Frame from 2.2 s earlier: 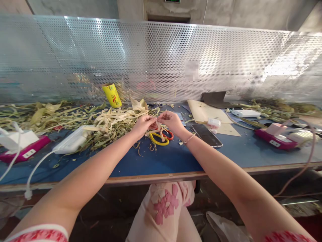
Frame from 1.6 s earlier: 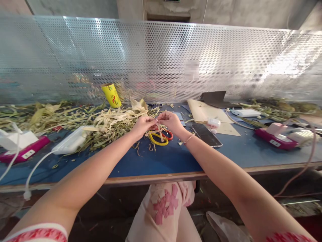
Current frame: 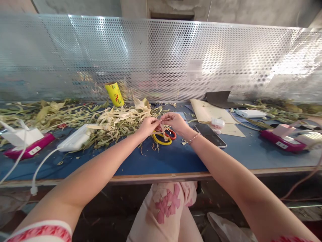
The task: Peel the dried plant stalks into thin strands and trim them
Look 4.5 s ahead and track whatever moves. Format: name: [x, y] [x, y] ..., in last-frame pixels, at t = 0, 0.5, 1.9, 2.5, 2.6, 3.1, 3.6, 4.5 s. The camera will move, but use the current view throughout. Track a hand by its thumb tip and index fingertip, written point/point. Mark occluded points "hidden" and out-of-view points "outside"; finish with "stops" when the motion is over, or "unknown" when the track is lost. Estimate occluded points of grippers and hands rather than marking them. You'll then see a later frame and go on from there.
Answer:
left hand: [165, 120]/[161, 125] [163, 122]/[162, 124] [160, 122]/[160, 122] [159, 122]/[160, 122] [159, 121]/[160, 122] [159, 122]/[159, 121] [158, 122]/[160, 121] [163, 125]/[161, 123]

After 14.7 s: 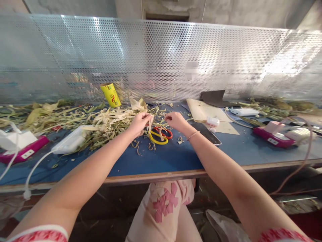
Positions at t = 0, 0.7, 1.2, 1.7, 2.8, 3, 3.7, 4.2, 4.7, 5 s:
pale dried stalk piece: [150, 122] [147, 120] [144, 119] [139, 117] [135, 109] [138, 111] [141, 113] [140, 110] [153, 116] [155, 119]
scissors with yellow and red handles: [158, 136] [158, 136] [156, 136] [154, 135] [160, 122] [161, 121] [161, 122] [162, 128] [164, 132] [164, 132]
left hand: [153, 116]/[152, 117] [149, 114]/[148, 117] [146, 112]/[145, 115] [142, 109]/[140, 112] [136, 108]/[135, 106] [140, 111]/[139, 110] [141, 115]/[140, 114] [142, 110]/[139, 109] [155, 117]/[152, 116] [155, 116]/[152, 118]
right hand: [168, 120]/[164, 121] [160, 131]/[160, 132] [159, 130]/[160, 132] [156, 134]/[158, 133] [156, 128]/[163, 122] [157, 126]/[163, 122] [160, 125]/[166, 125] [163, 127]/[166, 126] [156, 117]/[152, 116] [158, 118]/[154, 117]

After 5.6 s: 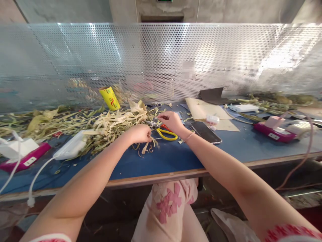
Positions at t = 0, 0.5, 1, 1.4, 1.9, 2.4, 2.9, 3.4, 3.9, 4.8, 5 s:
pale dried stalk piece: [156, 119] [157, 118] [157, 118] [156, 120] [156, 121] [156, 121] [156, 120] [157, 120] [155, 120] [142, 117] [143, 117]
thin curled dried strand: [145, 147] [148, 143] [151, 122] [151, 120] [151, 119] [151, 120] [152, 120] [152, 118] [148, 126] [143, 123] [144, 123]
left hand: [151, 142]/[147, 141] [156, 137]/[157, 135] [158, 123]/[154, 118] [157, 122]/[154, 118] [158, 121]/[156, 119] [159, 121]/[155, 120] [158, 121]/[154, 120] [158, 120]/[153, 118] [156, 121]/[152, 118] [146, 113]/[142, 112] [145, 114]/[143, 113]
right hand: [159, 118]/[157, 119] [159, 118]/[157, 119] [158, 117]/[158, 116] [157, 117]/[157, 118] [156, 118]/[157, 119] [155, 118]/[158, 119] [157, 119]/[156, 119] [157, 119]/[157, 119] [156, 121]/[157, 120] [155, 132]/[155, 133] [157, 137]/[155, 138]

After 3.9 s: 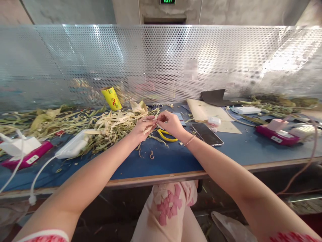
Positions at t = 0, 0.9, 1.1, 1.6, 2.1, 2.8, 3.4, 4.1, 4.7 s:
pale dried stalk piece: [156, 120] [143, 118] [144, 117] [155, 120] [158, 118] [158, 122] [159, 122] [157, 120] [155, 120]
left hand: [157, 121]/[153, 118] [147, 114]/[144, 113] [147, 114]/[144, 114] [156, 121]/[153, 119] [158, 120]/[156, 119] [159, 124]/[159, 120] [159, 125]/[160, 122] [158, 121]/[156, 121] [154, 118]/[153, 118]
right hand: [157, 122]/[158, 121] [156, 133]/[156, 133] [158, 137]/[156, 139] [157, 120]/[157, 119] [159, 118]/[159, 118] [159, 117]/[159, 117] [158, 114]/[161, 116] [159, 119]/[158, 116] [156, 121]/[158, 117]

